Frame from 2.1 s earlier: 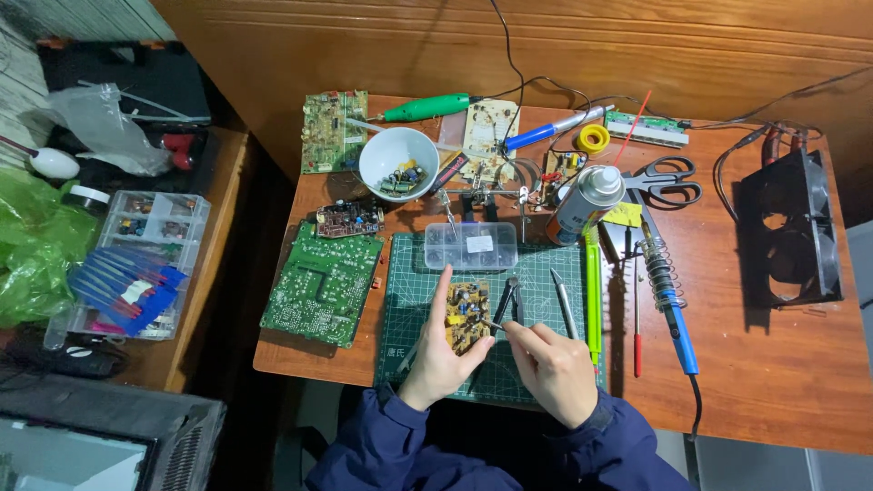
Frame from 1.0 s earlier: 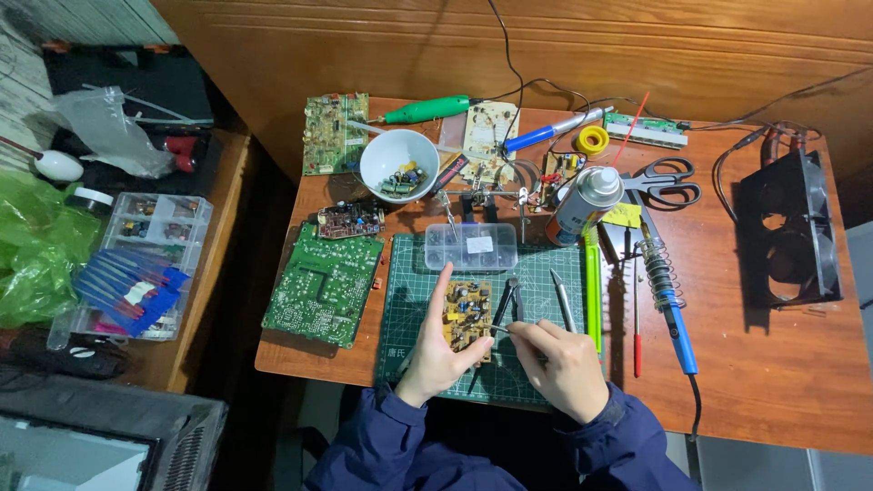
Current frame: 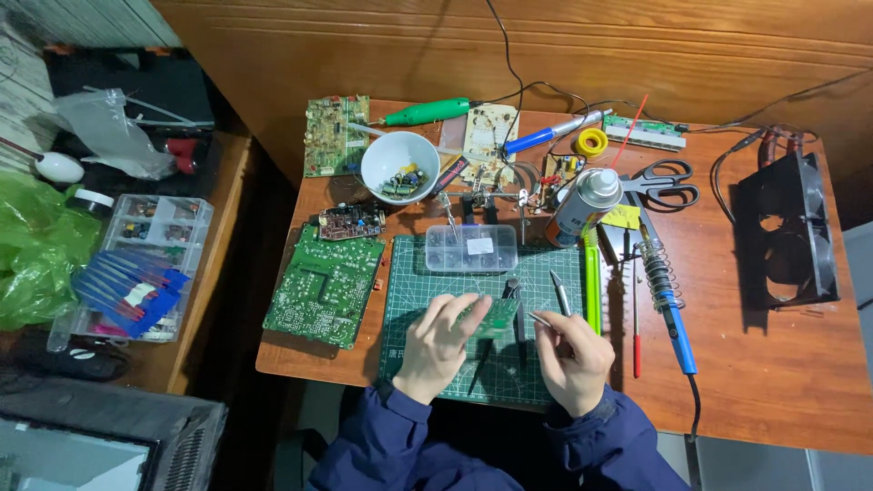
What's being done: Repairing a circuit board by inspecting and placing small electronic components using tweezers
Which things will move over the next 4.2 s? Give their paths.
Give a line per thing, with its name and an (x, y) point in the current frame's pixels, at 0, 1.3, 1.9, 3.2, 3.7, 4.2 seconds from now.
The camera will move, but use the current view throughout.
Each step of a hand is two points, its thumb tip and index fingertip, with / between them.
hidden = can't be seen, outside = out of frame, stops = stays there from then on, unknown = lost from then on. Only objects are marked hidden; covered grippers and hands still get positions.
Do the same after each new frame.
small yellow-brown circuit board: (491, 319) (472, 305) stops
thin metal file with red handle: (542, 322) (514, 319) (512, 325) stops
left hand: (447, 321)/(483, 299) (481, 329)/(447, 267) (481, 341)/(468, 271) (482, 338)/(463, 269) (482, 339)/(467, 270) (481, 335)/(460, 267)
right hand: (539, 322)/(536, 315) (522, 326)/(516, 315) (514, 329)/(516, 326) stops

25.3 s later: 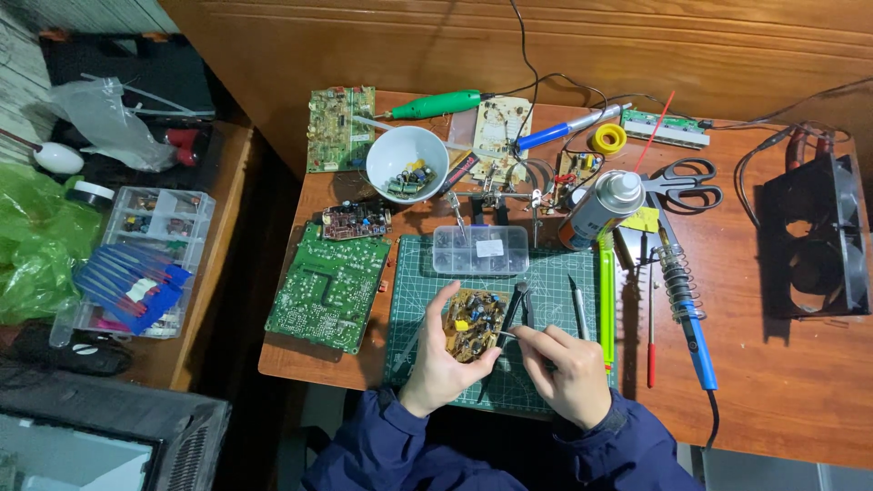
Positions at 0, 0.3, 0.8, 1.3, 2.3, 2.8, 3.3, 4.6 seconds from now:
small yellow-brown circuit board: (473, 325) (474, 321) (472, 314) (452, 311) (452, 310) (452, 308) (451, 310) (481, 327)
thin metal file with red handle: (511, 336) (510, 335) (509, 331) (618, 328) (605, 312) (596, 325) (586, 323) (586, 323)
left hand: (497, 352)/(456, 285) (498, 348)/(455, 273) (491, 335)/(452, 270) (441, 311)/(423, 271) (457, 318)/(423, 276) (463, 320)/(423, 275) (467, 321)/(422, 273) (470, 323)/(453, 273)
right hand: (521, 343)/(514, 328) (520, 343)/(512, 328) (519, 340)/(512, 326) (624, 329)/(632, 305) (612, 332)/(596, 298) (594, 344)/(584, 297) (604, 340)/(600, 312) (561, 328)/(591, 340)

